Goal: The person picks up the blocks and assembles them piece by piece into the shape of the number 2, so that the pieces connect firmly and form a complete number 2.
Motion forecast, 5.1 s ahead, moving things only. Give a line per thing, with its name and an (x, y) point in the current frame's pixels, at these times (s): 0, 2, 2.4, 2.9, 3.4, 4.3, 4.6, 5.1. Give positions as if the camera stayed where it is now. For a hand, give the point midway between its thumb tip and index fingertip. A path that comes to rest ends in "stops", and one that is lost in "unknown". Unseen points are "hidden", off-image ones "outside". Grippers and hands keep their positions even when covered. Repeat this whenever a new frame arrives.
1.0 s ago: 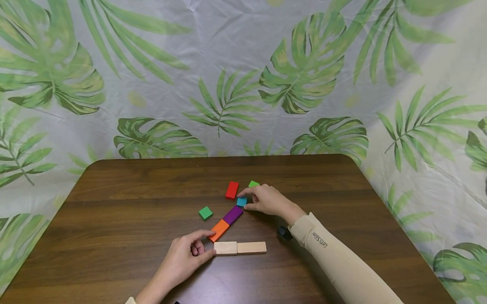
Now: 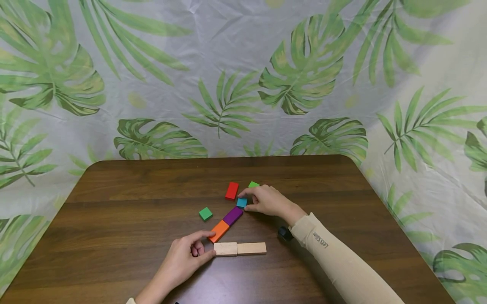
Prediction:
light blue square block: hidden (269, 194) (269, 195) (269, 195) (270, 195) (263, 191) (256, 190) (249, 189)
right hand: (244, 203) (271, 194) (273, 194) (273, 195) (275, 195) (267, 191) (260, 190) (254, 190)

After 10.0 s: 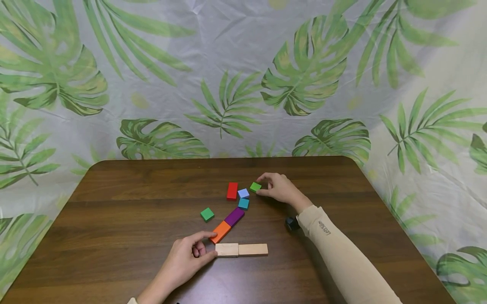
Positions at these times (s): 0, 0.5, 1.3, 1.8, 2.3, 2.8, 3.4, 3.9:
lime green square block: (256, 187) (256, 187) (255, 184) (251, 181) (247, 181) (245, 181) (240, 182) (235, 184)
right hand: (259, 187) (259, 188) (259, 186) (255, 181) (251, 181) (252, 180) (246, 181) (241, 183)

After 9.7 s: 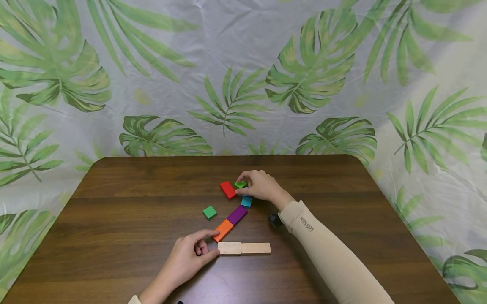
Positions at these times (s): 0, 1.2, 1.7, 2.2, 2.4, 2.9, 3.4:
right hand: (240, 187) (231, 193) (232, 193) (232, 193) (231, 192) (231, 186) (231, 183)

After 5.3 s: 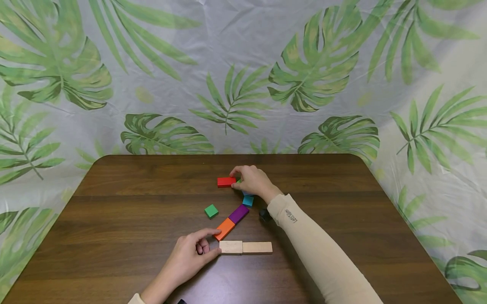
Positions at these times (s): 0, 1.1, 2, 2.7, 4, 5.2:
green square block: (212, 210) (212, 210) (211, 211) (210, 203) (210, 194) (211, 187)
right hand: (234, 181) (224, 193) (215, 210) (214, 202) (213, 193) (215, 186)

